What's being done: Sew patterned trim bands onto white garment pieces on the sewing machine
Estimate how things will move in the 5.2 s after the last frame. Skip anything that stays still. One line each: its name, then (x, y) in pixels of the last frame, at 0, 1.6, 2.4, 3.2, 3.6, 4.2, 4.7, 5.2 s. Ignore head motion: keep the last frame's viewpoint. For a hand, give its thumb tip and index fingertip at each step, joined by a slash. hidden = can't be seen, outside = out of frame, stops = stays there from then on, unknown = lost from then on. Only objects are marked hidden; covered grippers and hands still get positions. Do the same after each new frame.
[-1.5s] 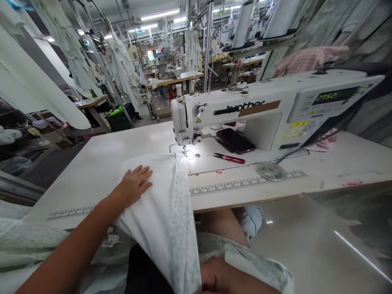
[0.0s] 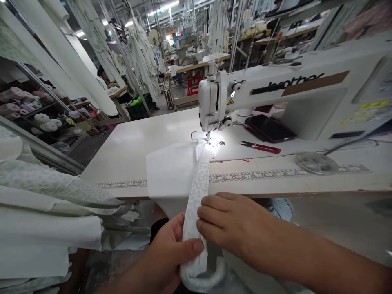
white garment with patterned trim: (184, 192) (196, 186) (194, 178) (195, 170) (188, 164) (189, 164) (190, 163) (191, 161)
left hand: (206, 244)/(205, 220) (209, 151)/(210, 149) (224, 182)/(215, 163) (211, 154)/(208, 145) (214, 176)/(216, 168) (207, 160)/(209, 151) (204, 147)/(205, 141) (212, 200)/(221, 189)
right hand: (204, 235)/(202, 234) (244, 222)/(236, 229) (239, 214)/(229, 218) (225, 184)/(219, 183) (225, 193)/(220, 181) (219, 168)/(215, 163) (216, 161)/(213, 153) (229, 204)/(224, 199)

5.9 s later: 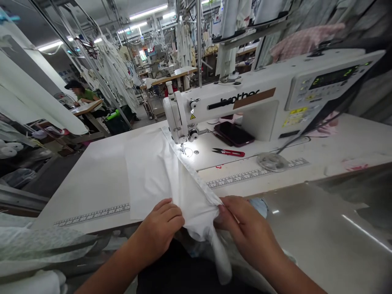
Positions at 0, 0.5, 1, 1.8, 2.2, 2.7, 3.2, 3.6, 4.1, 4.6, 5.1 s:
white garment with patterned trim: (171, 186) (162, 177) (164, 184) (161, 185) (161, 185) (163, 185) (165, 182) (163, 182) (164, 182) (164, 181) (163, 178)
left hand: (176, 221)/(188, 228) (180, 223)/(186, 223) (160, 223)/(164, 228) (183, 230)/(183, 231) (188, 240)/(193, 245) (187, 230)/(193, 235) (184, 221)/(190, 221) (192, 232)/(190, 225) (188, 230)/(197, 232) (190, 226)/(190, 231) (197, 221)/(191, 218)
right hand: (221, 208)/(214, 208) (190, 196)/(179, 192) (199, 211)/(187, 201) (186, 225)/(178, 221) (182, 220)/(177, 224) (189, 218)/(181, 223) (194, 217)/(182, 212) (194, 218)/(183, 219) (189, 218)/(186, 225) (191, 218)/(185, 223) (194, 224)/(188, 228)

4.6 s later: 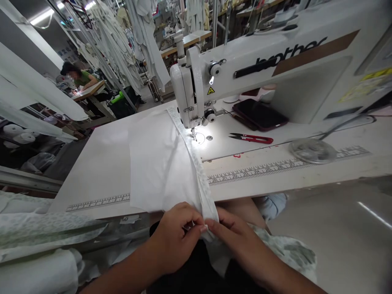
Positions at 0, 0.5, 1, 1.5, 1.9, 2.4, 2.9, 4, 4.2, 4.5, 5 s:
white garment with patterned trim: (171, 173) (171, 171) (165, 169) (167, 167) (170, 165) (172, 162) (172, 162) (172, 170) (167, 167) (170, 170) (174, 169)
left hand: (201, 224)/(202, 230) (211, 222)/(204, 217) (232, 194)/(225, 201) (220, 201)/(224, 204) (253, 222)/(263, 203) (254, 211)/(239, 217) (233, 204)/(241, 216) (178, 169)/(181, 160) (199, 157)/(201, 153) (197, 160)/(197, 155) (193, 156)/(193, 148)
right hand: (204, 217)/(196, 221) (207, 226)/(201, 230) (226, 211)/(226, 220) (234, 213)/(242, 217) (252, 225)/(259, 235) (247, 224)/(249, 229) (249, 240)/(247, 240) (225, 232)/(210, 226) (228, 230)/(211, 224) (244, 227)/(223, 223) (232, 210)/(222, 209)

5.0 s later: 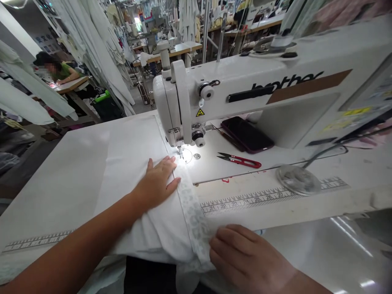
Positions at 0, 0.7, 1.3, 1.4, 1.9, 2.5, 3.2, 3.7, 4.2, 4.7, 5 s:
white garment with patterned trim: (153, 196) (157, 195) (152, 185) (152, 180) (154, 171) (156, 172) (159, 175) (159, 182) (164, 180) (164, 181) (160, 180)
left hand: (178, 178)/(178, 167) (176, 168)/(178, 164) (188, 205)/(193, 207) (186, 198)/(191, 199) (178, 167)/(183, 167) (175, 158)/(178, 160) (181, 171)/(181, 160) (187, 178)/(184, 164) (185, 176)/(184, 163) (183, 176)/(184, 161) (178, 172)/(181, 172)
right hand: (219, 264)/(207, 253) (207, 229)/(194, 215) (205, 216)/(192, 203) (202, 205)/(191, 197) (192, 173)/(188, 172) (193, 170)/(190, 172) (209, 173)/(194, 169) (198, 167)/(189, 164) (201, 165)/(194, 166) (203, 166)/(197, 169) (196, 167)/(183, 164)

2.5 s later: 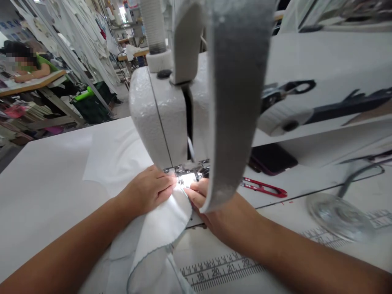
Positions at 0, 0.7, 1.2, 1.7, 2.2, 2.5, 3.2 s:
white garment with patterned trim: (144, 208) (148, 216) (149, 226) (156, 222) (156, 224) (149, 227) (152, 237)
left hand: (170, 185)/(174, 186) (180, 209)/(179, 191) (189, 221)/(183, 197) (186, 216)/(184, 194) (183, 215)/(183, 192) (176, 213)/(180, 209) (173, 201)/(177, 203)
right hand: (195, 202)/(191, 204) (218, 210)/(197, 203) (204, 201)/(190, 195) (207, 196)/(196, 196) (209, 196)/(200, 200) (202, 203)/(182, 195) (201, 207)/(181, 198)

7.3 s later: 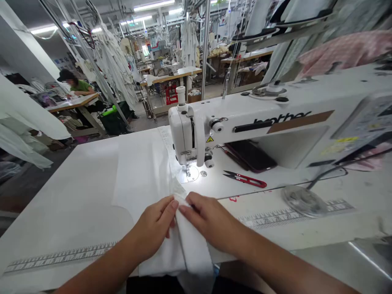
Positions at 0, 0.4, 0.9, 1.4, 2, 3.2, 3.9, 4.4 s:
white garment with patterned trim: (158, 200) (144, 205) (127, 227) hidden (109, 254) (101, 249) (122, 234) (96, 251)
left hand: (177, 201)/(183, 202) (163, 223)/(170, 219) (124, 246)/(133, 237) unknown
right hand: (183, 206)/(188, 219) outside unknown

